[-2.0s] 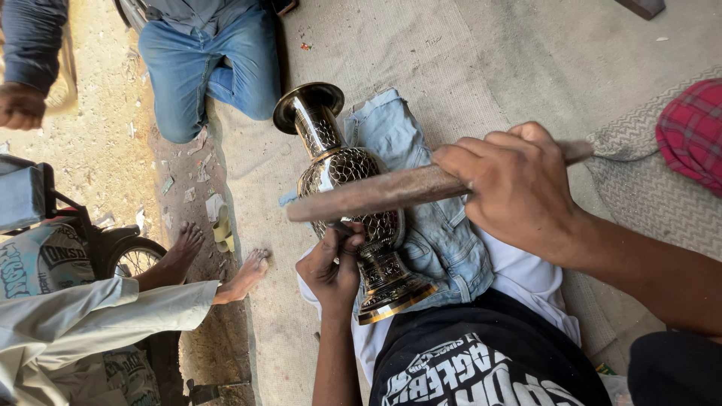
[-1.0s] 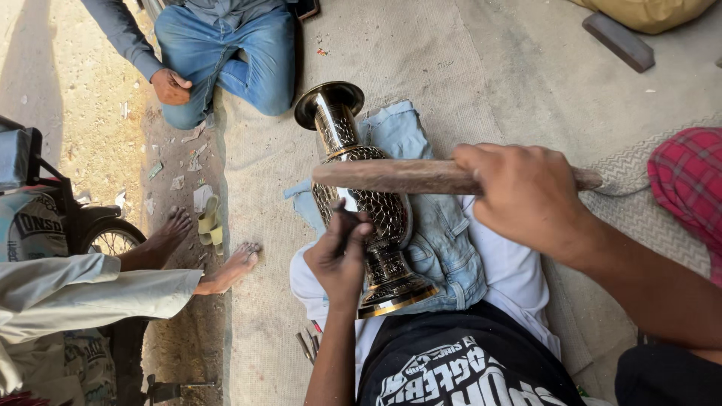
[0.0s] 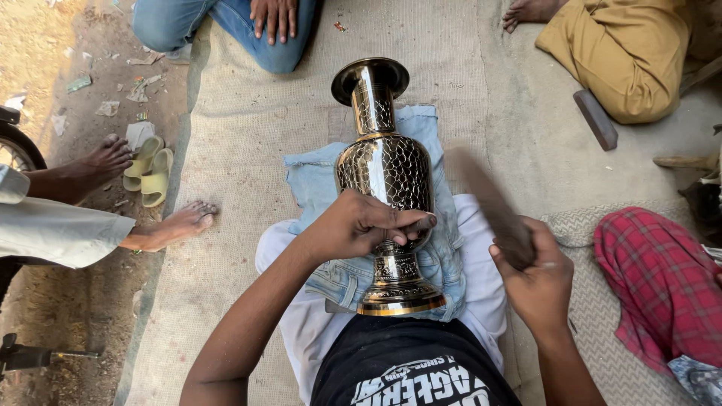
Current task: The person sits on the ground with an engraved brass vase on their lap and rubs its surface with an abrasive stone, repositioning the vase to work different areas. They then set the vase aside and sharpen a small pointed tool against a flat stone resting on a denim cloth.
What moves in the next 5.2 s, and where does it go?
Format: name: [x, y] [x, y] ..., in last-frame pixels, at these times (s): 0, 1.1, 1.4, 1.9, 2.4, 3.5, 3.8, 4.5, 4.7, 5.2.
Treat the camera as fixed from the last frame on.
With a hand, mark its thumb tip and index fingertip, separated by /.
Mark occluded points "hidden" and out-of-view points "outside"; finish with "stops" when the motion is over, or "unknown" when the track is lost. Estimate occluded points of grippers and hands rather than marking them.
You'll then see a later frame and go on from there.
long brown wooden stick: [496, 214] [539, 200] [484, 212] [523, 191] [493, 221] [499, 180] [493, 138] [478, 161] [491, 152] [492, 186]
small pointed engraving chisel: [419, 227] [414, 220] [412, 216] [408, 214] [401, 214] [400, 198] [395, 199] stops
left hand: [389, 234]/[426, 214] [391, 228]/[420, 207] [392, 229]/[422, 205] [388, 224]/[418, 207] [389, 223]/[416, 203] [404, 217]/[413, 188] [400, 216]/[408, 194] [403, 215]/[407, 214] [402, 215]/[406, 213] [401, 216]/[408, 196]
right hand: [492, 246]/[512, 220] [505, 235]/[519, 213] [519, 227]/[521, 209] [502, 230]/[513, 215] [529, 240]/[516, 213] [521, 186]/[506, 166] [509, 186]/[514, 170] [528, 186]/[509, 163] [518, 188]/[514, 173] [516, 192]/[508, 179]

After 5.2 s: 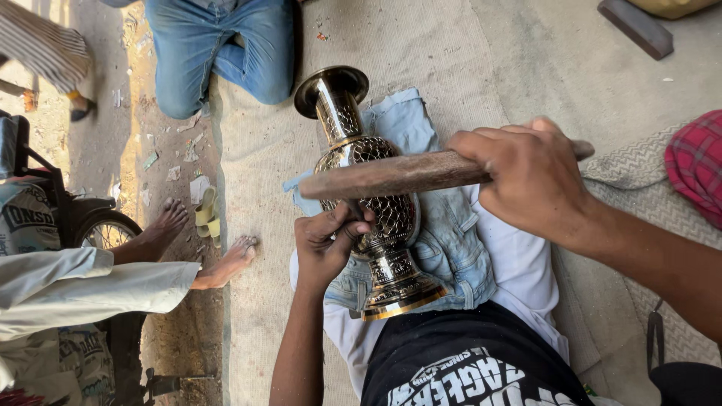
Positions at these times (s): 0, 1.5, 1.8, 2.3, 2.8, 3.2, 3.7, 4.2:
long brown wooden stick: [446, 169] [408, 100] [425, 135] [407, 111] [405, 120] [408, 121] [364, 113] [340, 88]
small pointed engraving chisel: [354, 209] [351, 192] [352, 195] [339, 192] stops
left hand: [367, 222]/[365, 202] [365, 215]/[354, 184] [365, 217]/[354, 186] [359, 209]/[335, 180] stops
right hand: [474, 168]/[459, 158] [440, 146]/[437, 132] [465, 146]/[441, 134] [436, 127]/[402, 103] [444, 111]/[405, 111] [440, 119]/[399, 105] [422, 120]/[399, 107] [399, 131]/[387, 121]

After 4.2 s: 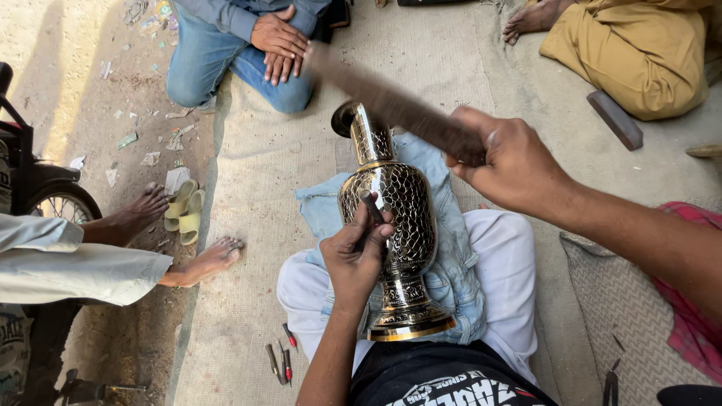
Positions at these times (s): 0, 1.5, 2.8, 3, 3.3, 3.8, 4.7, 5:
long brown wooden stick: [412, 113] [433, 109] [410, 141] [414, 132] [419, 140] [389, 107] [422, 147] [375, 116]
small pointed engraving chisel: [373, 210] [377, 198] [364, 201] [363, 202] [363, 201] [363, 201] [365, 200] [357, 204]
left hand: [387, 225]/[371, 197] [387, 218]/[379, 188] [378, 218]/[360, 192] [377, 218]/[359, 192] [375, 216]/[360, 192] [377, 217]/[361, 192] [377, 215]/[361, 187] [374, 220]/[354, 195]
right hand: [457, 162]/[449, 151] [453, 172]/[439, 141] [459, 142]/[425, 128] [445, 144]/[424, 128] [458, 136]/[419, 123] [434, 141]/[421, 129] [458, 137]/[422, 133] [432, 143]/[417, 129]

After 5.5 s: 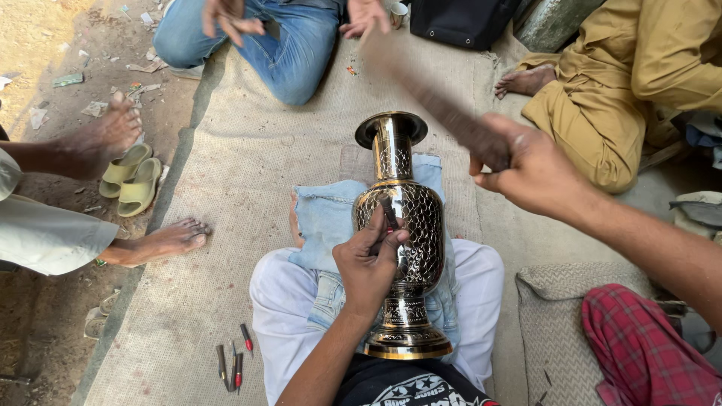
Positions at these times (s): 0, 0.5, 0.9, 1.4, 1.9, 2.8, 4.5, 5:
engraved black and brass vase: [398, 235] [398, 235] [398, 235] [398, 235] [398, 235] [399, 234] hidden [363, 243]
long brown wooden stick: [446, 107] [473, 162] [472, 168] [455, 159] [415, 131] [463, 170] [503, 344] [503, 344]
small pointed engraving chisel: [389, 214] [386, 211] [385, 212] [387, 210] [385, 213] [343, 175] hidden hidden
flat dark grey sharpening stone: [580, 184] [580, 184] [580, 184] [580, 184] [580, 184] [580, 184] [585, 165] [529, 248]
left hand: [404, 231]/[388, 205] [401, 228]/[385, 203] [399, 228]/[386, 202] [400, 229]/[387, 204] [401, 230]/[384, 202] [360, 163]/[340, 145] unknown
right hand: [478, 176]/[465, 143] [500, 166]/[470, 152] [501, 165]/[479, 164] [490, 168]/[461, 148] [472, 178]/[465, 166] [463, 186]/[479, 181] [564, 170]/[591, 180] [538, 270]/[548, 269]

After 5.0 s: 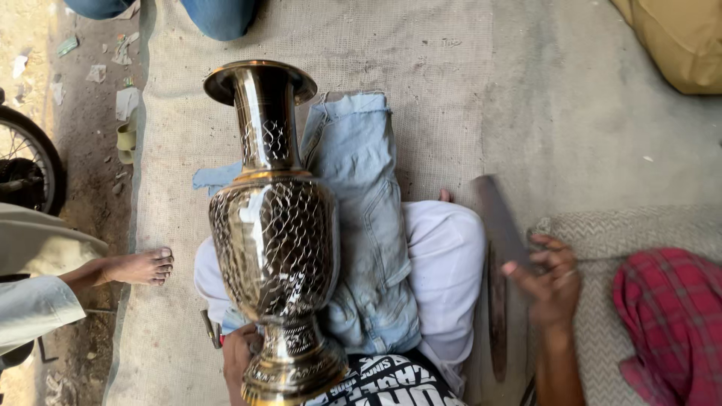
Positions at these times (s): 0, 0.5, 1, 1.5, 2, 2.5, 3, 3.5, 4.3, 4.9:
engraved black and brass vase: [274, 235] [257, 208] [298, 223] [288, 226] [250, 284] outside outside [58, 282] [45, 315] [40, 310]
flat dark grey sharpening stone: [502, 226] [389, 287] [395, 270] [429, 272] [406, 254] [286, 245] [292, 251] stops
left hand: [271, 345]/[256, 336] [259, 344]/[242, 327] [257, 346]/[245, 332] [219, 83]/[258, 96] [123, 159]/[219, 128] outside outside outside [1, 349]/outside outside
right hand: [508, 258]/[528, 255] [387, 333]/[416, 325] [386, 313]/[416, 312] [415, 313]/[443, 317] [391, 300]/[427, 300] [285, 295]/[315, 268] [409, 297]/[439, 287] [419, 283]/[445, 280] [393, 276]/[413, 272] [377, 275]/[396, 270]

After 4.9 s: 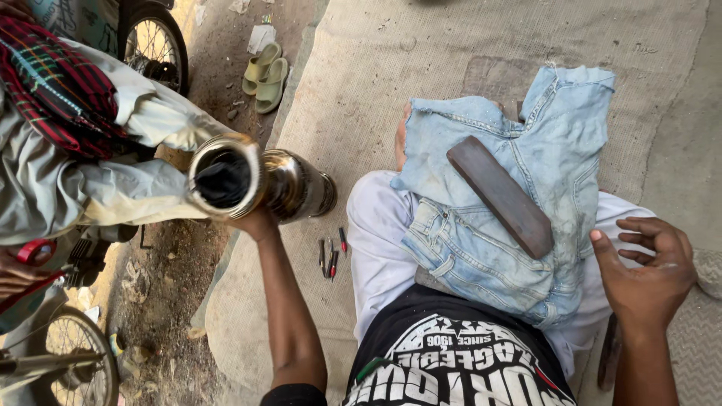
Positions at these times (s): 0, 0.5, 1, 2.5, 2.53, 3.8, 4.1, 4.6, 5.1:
engraved black and brass vase: [273, 184] [351, 94] [355, 87] [363, 121] stops
small pointed engraving chisel: hidden hidden hidden [561, 199] [560, 201] [539, 212] [538, 212] [559, 228] [553, 229]
flat dark grey sharpening stone: [500, 197] [500, 197] [498, 182] [521, 198] [522, 198] [517, 183] stops
left hand: [235, 165]/[186, 168] [350, 59]/[300, 29] [374, 105]/[334, 96] [537, 125]/[519, 138] [538, 125]/[521, 138] [528, 124]/[512, 135] [529, 125]/[511, 138] stops
right hand: [599, 239]/[628, 238] [632, 255]/[661, 256] [514, 181]/[535, 151] [561, 205]/[564, 187] [559, 208]/[563, 190] [542, 216]/[540, 207] [538, 216]/[540, 208] [554, 233]/[556, 225] [551, 233]/[555, 225]

